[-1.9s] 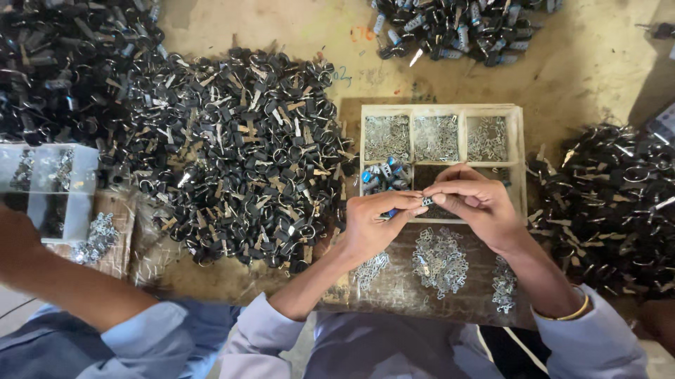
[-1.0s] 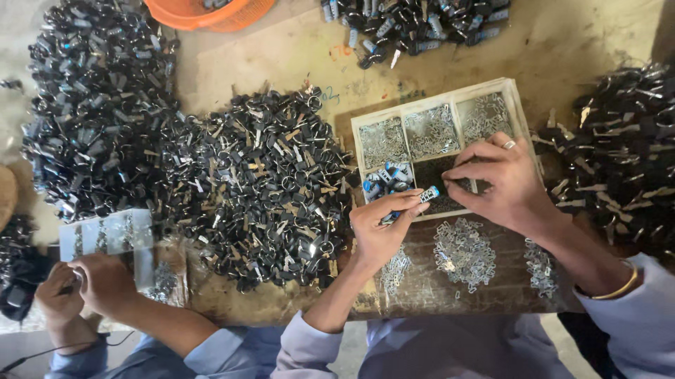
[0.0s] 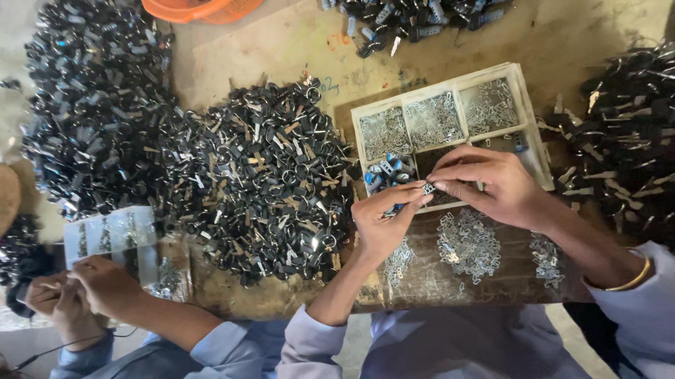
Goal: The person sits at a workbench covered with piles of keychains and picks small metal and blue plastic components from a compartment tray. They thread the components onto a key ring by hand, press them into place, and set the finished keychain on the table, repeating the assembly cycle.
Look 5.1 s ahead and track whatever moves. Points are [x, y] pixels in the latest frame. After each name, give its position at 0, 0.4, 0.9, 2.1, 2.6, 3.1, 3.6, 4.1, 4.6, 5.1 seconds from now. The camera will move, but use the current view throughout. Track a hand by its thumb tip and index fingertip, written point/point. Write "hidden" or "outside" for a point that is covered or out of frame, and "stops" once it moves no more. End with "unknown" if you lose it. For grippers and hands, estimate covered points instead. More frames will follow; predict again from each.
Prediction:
metal lock cylinder with blue cap: [428, 188] [443, 181] [449, 180] [450, 179] [431, 249] [442, 310] [456, 301] [467, 294] [429, 298] [433, 301]
small blue-handled pick tool: [391, 212] [403, 206] [413, 203] [411, 204] [414, 274] [416, 336] [424, 331] [415, 333] [407, 335] [407, 336]
left hand: [423, 197]/[419, 190] [433, 192]/[431, 185] [441, 192]/[439, 183] [441, 189]/[435, 183] [423, 262]/[414, 253] [440, 319]/[433, 306] [455, 312]/[447, 299] [463, 309]/[462, 299] [427, 311]/[420, 302] [428, 313]/[423, 303]
right hand: [443, 187]/[431, 177] [462, 158]/[453, 149] [464, 177]/[457, 169] [547, 204]/[547, 195] [544, 251]/[572, 244] [523, 309]/[561, 273] [498, 323]/[496, 315] [479, 306]/[478, 296] [452, 294]/[448, 267] [457, 311]/[453, 273]

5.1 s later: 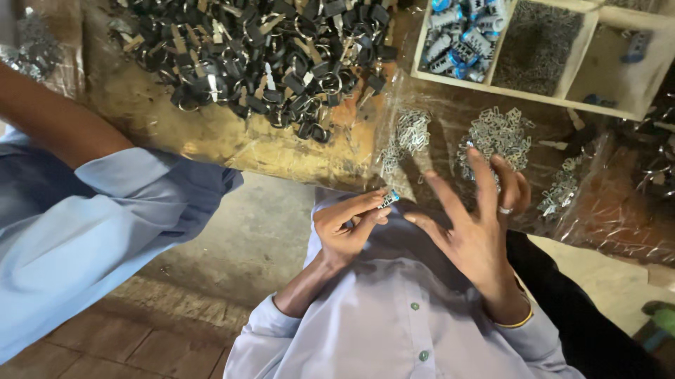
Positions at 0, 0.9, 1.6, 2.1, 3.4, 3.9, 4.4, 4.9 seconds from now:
metal lock cylinder with blue cap: [388, 200] [433, 211] [426, 215] [427, 213] [421, 210] [424, 207] [423, 209] [404, 202]
small blue-handled pick tool: [349, 223] hidden hidden [377, 228] hidden hidden hidden [362, 214]
left hand: [378, 209]/[379, 199] [416, 224]/[421, 212] [413, 226]/[415, 214] [414, 223]/[418, 208] [408, 221]/[409, 207] [413, 216]/[415, 202] [410, 218]/[413, 208] [393, 210]/[395, 197]
right hand: [413, 216]/[430, 180] [439, 223]/[458, 220] [445, 223]/[456, 211] [447, 226]/[454, 218] [468, 223]/[473, 218] [435, 216]/[454, 212] [491, 203]/[501, 193] [461, 226]/[487, 204]

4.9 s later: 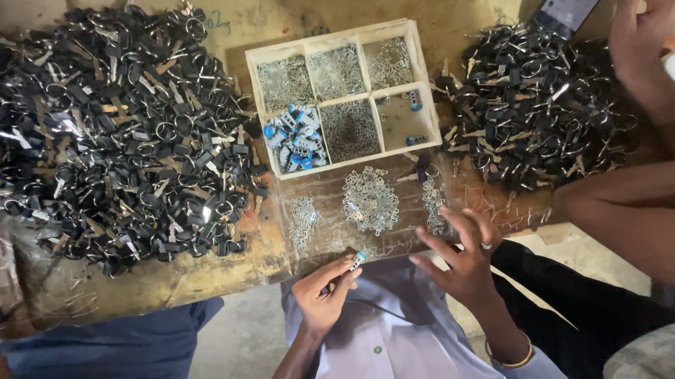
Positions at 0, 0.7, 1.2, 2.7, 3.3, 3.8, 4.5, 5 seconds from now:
metal lock cylinder with blue cap: [358, 261] [359, 258] [367, 254] [369, 249] [373, 268] [366, 247] [385, 268] hidden
black-headed keys on a ring: [421, 168] [421, 168] [421, 168] [421, 168] [421, 168] [441, 240] [413, 268] hidden
left hand: [352, 273]/[348, 261] [358, 270]/[351, 258] [355, 269]/[355, 255] [367, 259]/[361, 247] [369, 272]/[370, 261] [367, 250]/[363, 239] [376, 258]/[362, 243] [373, 260]/[364, 235]
right hand: [414, 260]/[422, 232] [403, 258]/[400, 250] [375, 264]/[372, 246] [382, 256]/[379, 245] [382, 253]/[381, 248] [431, 234]/[432, 218] [397, 262]/[391, 258] [483, 125]/[488, 113]

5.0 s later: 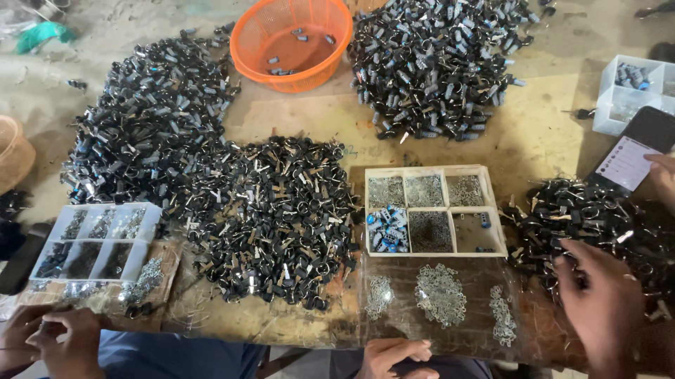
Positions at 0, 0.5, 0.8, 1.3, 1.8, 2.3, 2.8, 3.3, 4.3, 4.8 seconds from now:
metal lock cylinder with blue cap: [485, 220] [485, 220] hidden hidden hidden [475, 227] [413, 245] [415, 235] [421, 239] [421, 242]
black-headed keys on a ring: hidden [586, 284] [553, 286] [491, 281] [500, 271] [495, 272] [488, 274] hidden hidden hidden
left hand: [432, 372]/[425, 341] [432, 276]/[432, 260] [458, 229]/[469, 221] [479, 220]/[478, 216] [481, 228]/[480, 228] [474, 236]/[479, 227] [423, 262]/[420, 248] [415, 248]/[418, 231] [422, 259]/[418, 243] [426, 260]/[421, 247]
right hand: [557, 260]/[562, 250] [577, 279]/[583, 271] [547, 284]/[550, 276] [483, 283]/[492, 271] [493, 279]/[499, 266] [499, 279]/[500, 272] [488, 285]/[491, 277] [459, 255]/[464, 248] [440, 250]/[435, 247] [439, 254]/[432, 247]

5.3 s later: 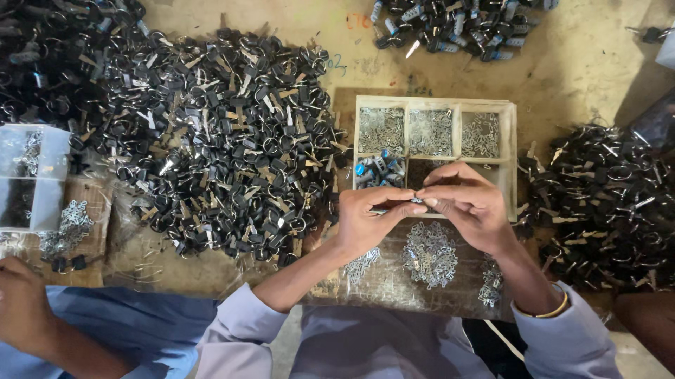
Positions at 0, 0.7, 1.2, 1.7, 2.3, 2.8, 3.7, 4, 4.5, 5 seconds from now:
right hand: [429, 204]/[423, 194] [435, 199]/[430, 191] [442, 186]/[439, 175] [439, 187]/[442, 178] [430, 203]/[428, 192] [431, 207]/[428, 194] [427, 208]/[425, 198] [429, 213]/[424, 205] [432, 202]/[433, 193] [431, 204]/[430, 194]

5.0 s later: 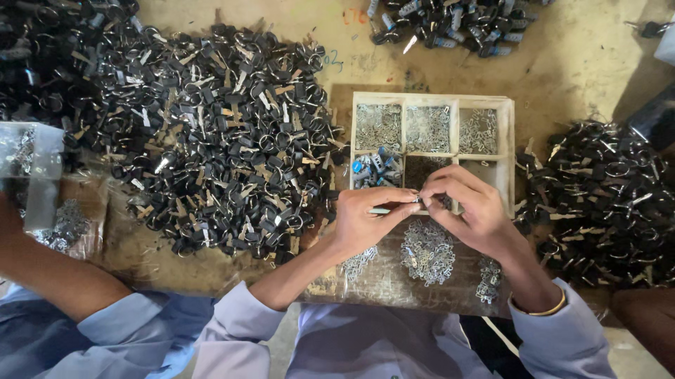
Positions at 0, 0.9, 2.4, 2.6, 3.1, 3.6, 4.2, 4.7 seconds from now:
right hand: [429, 201]/[427, 191] [440, 182]/[443, 178] [426, 193]/[429, 184] [430, 197]/[429, 187] [436, 181]/[434, 172] [437, 185]/[441, 178] [430, 194]/[427, 185] [432, 198]/[428, 188]

